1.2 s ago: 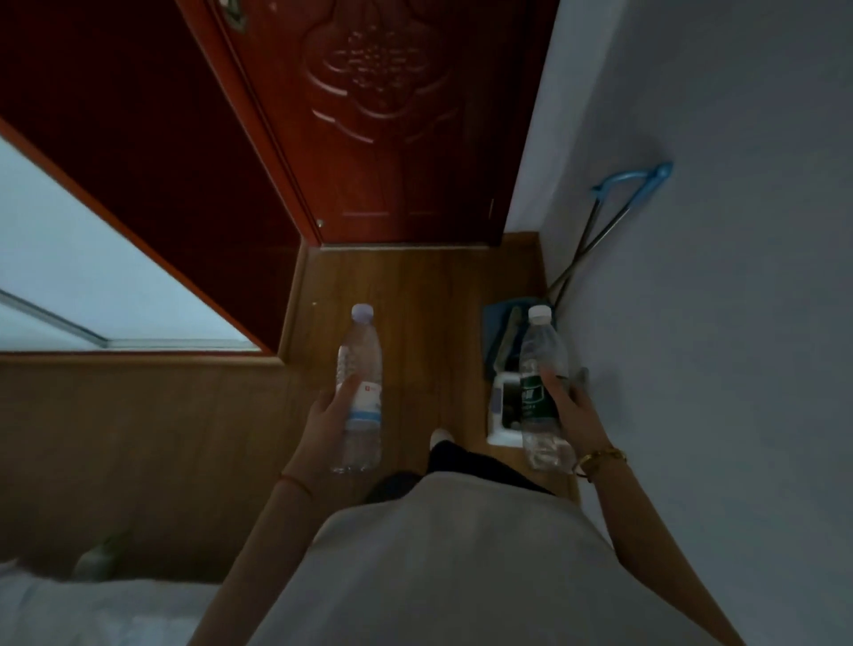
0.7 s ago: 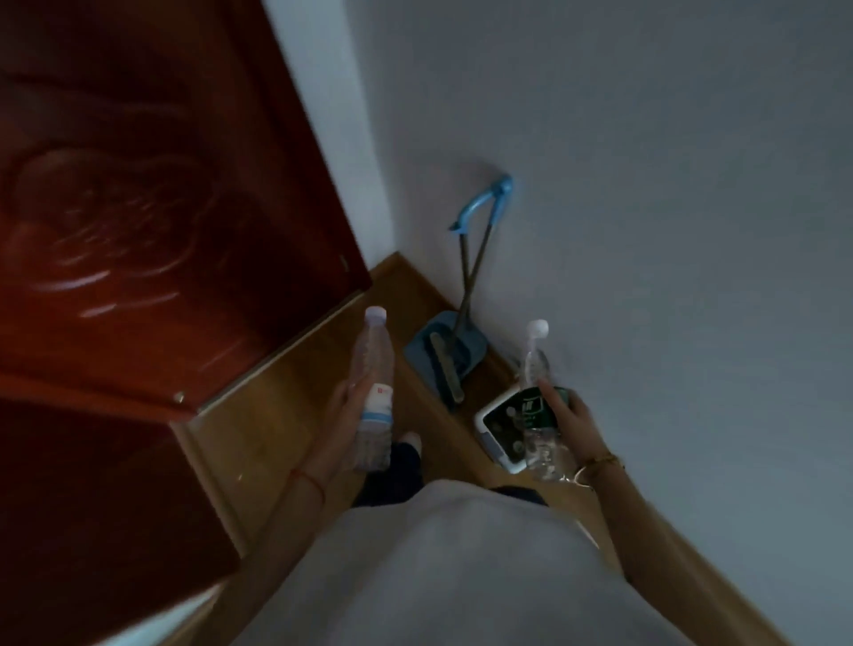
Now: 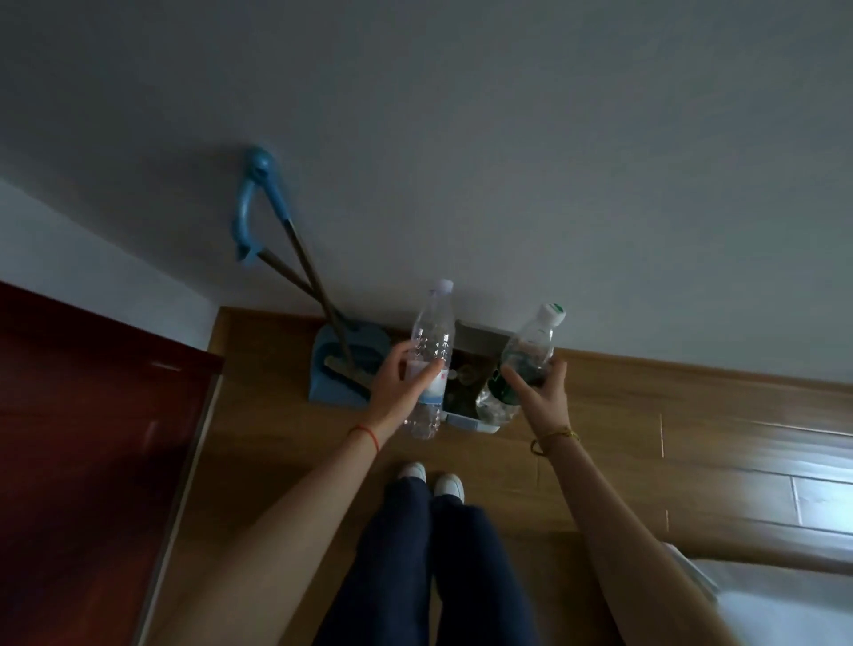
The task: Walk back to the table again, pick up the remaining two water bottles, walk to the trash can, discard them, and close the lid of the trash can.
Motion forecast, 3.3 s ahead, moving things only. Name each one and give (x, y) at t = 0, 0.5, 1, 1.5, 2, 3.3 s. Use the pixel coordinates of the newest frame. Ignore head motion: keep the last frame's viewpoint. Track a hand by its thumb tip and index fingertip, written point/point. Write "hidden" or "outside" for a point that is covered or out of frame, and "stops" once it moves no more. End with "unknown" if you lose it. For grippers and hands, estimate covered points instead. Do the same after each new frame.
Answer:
clear water bottle with blue-white label and pale purple cap: (431, 360) (454, 367) (459, 370) (469, 375) (470, 379) hidden
clear water bottle with green label and white cap: (520, 366) (482, 375) (481, 378) hidden hidden hidden
gray trash can lid: (481, 340) (481, 340) (481, 340) (481, 340) (481, 340) (472, 373)
left hand: (441, 360)/(423, 343) (462, 383)/(447, 362) (466, 377)/(453, 351) (454, 380)/(454, 374) (460, 386)/(468, 368) (434, 387)/(446, 364)
right hand: (502, 371)/(534, 359) (465, 385)/(489, 375) (477, 375)/(492, 364) (476, 370)/(479, 379) (480, 367)/(486, 369) (483, 405)/(481, 393)

